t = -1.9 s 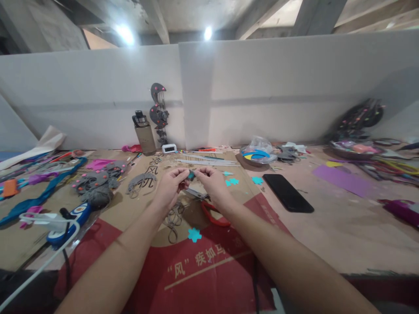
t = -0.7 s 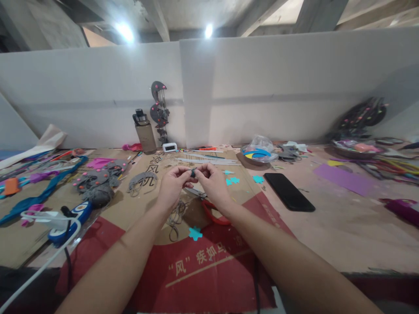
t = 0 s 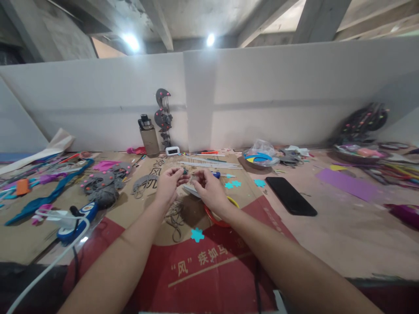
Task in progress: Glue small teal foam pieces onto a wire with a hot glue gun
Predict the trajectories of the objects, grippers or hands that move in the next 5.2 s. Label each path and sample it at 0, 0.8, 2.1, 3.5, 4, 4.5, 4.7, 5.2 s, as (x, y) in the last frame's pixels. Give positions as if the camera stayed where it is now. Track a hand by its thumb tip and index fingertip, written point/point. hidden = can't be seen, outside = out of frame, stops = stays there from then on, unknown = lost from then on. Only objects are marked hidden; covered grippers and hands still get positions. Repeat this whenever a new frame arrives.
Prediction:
small teal foam piece on grey string: (185, 172) (171, 169) (176, 163) stops
blue hot glue gun: (215, 175) (206, 176) hidden (198, 170) (198, 169) (198, 169) (198, 169) (204, 166)
left hand: (185, 169)/(182, 170) (170, 165)/(170, 166) (174, 164)/(174, 163) stops
right hand: (194, 180)/(194, 176) (207, 176)/(213, 174) unknown

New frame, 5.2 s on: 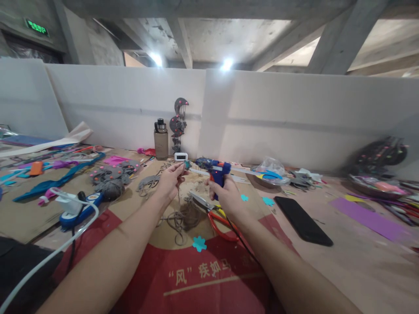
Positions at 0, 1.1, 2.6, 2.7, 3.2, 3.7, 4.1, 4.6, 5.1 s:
small teal foam piece on grey string: (187, 165) (202, 175) (204, 184) (203, 185) (204, 186) (209, 184) (213, 181) (206, 185) (205, 185)
left hand: (187, 165)/(185, 163) (200, 175)/(201, 174) (206, 182)/(204, 182) (204, 182)/(203, 183) (205, 184)/(204, 184) (167, 157)/(187, 161) (184, 167)/(189, 168) (204, 182)/(205, 182) (205, 183)/(205, 183)
right hand: (211, 180)/(210, 178) (203, 177)/(207, 178) (207, 183)/(207, 184) stops

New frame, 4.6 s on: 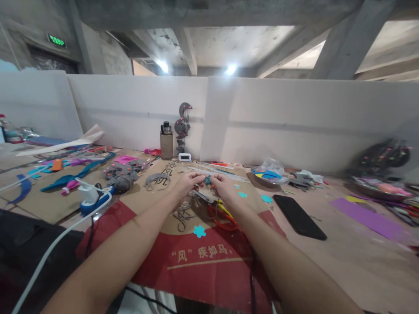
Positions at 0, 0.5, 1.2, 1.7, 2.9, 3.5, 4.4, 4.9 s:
small teal foam piece on grey string: (208, 181) (206, 180) (201, 178) (204, 182) (205, 179) (208, 179) (186, 164) (185, 161)
blue hot glue gun: hidden hidden hidden hidden hidden hidden (218, 182) (209, 180)
left hand: (205, 177)/(207, 178) (206, 178)/(206, 179) (201, 175)/(199, 178) (205, 180)/(203, 184) (205, 177)/(203, 177) (207, 179)/(207, 181) (186, 163)/(185, 165) (184, 162)/(183, 161)
right hand: (210, 179)/(212, 182) (208, 179)/(209, 182) (210, 178)/(210, 171) (208, 182)/(206, 181) (208, 178)/(208, 179) (210, 180)/(207, 181) (193, 191)/(188, 191) (212, 177)/(210, 180)

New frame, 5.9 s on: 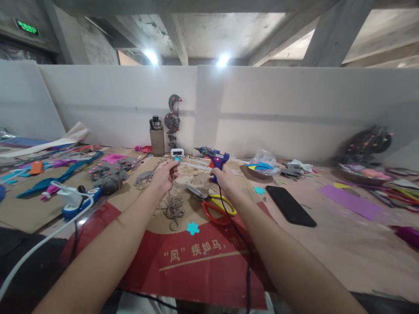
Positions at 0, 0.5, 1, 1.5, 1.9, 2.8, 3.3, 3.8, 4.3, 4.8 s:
small teal foam piece on grey string: (177, 160) (175, 160) (176, 160) (176, 159) (176, 160) (178, 162) (188, 166) (193, 167) (196, 169) (197, 170)
blue hot glue gun: (215, 158) (208, 161) (201, 163) (201, 164) (201, 164) (207, 167) hidden hidden hidden hidden
left hand: (179, 162)/(177, 162) (177, 161)/(174, 162) (178, 161)/(175, 163) (179, 161)/(175, 162) (179, 161)/(175, 162) (181, 165)/(178, 163) (192, 169)/(186, 169) (198, 171)/(195, 168) (200, 172)/(197, 169) (202, 174)/(201, 170)

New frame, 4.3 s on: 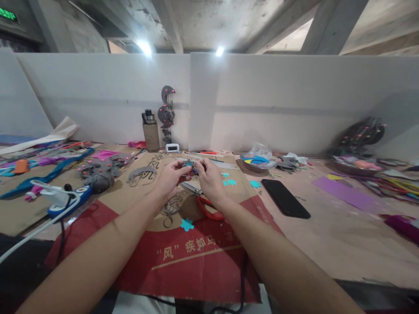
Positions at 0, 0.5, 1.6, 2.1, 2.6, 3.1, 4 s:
left hand: (193, 167)/(191, 164) (195, 169)/(194, 165) (196, 171)/(197, 166) (197, 172)/(196, 167) (198, 173)/(200, 167) (199, 172)/(199, 171) (190, 167)/(188, 169)

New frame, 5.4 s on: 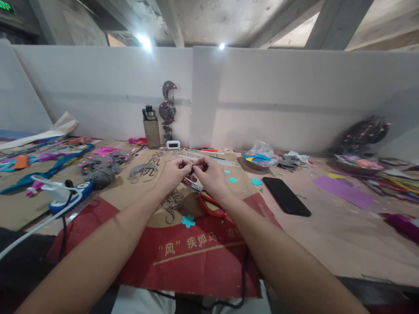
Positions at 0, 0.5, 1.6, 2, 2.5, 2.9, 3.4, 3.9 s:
small teal foam piece on grey string: (192, 167) (193, 166) (193, 168) (194, 169) (198, 169) (189, 180) (187, 178) (189, 167)
left hand: (196, 165)/(193, 167) (195, 163)/(193, 160) (193, 164)/(194, 167) (193, 164)/(192, 165) (182, 156)/(184, 162) (185, 156)/(185, 160) (187, 159)/(187, 164) (188, 161)/(188, 165)
right hand: (196, 167)/(195, 167) (195, 164)/(195, 166) (198, 164)/(197, 168) (196, 164)/(196, 166) (199, 164)/(202, 169) (191, 176)/(192, 179) (187, 185)/(184, 186) (193, 168)/(190, 170)

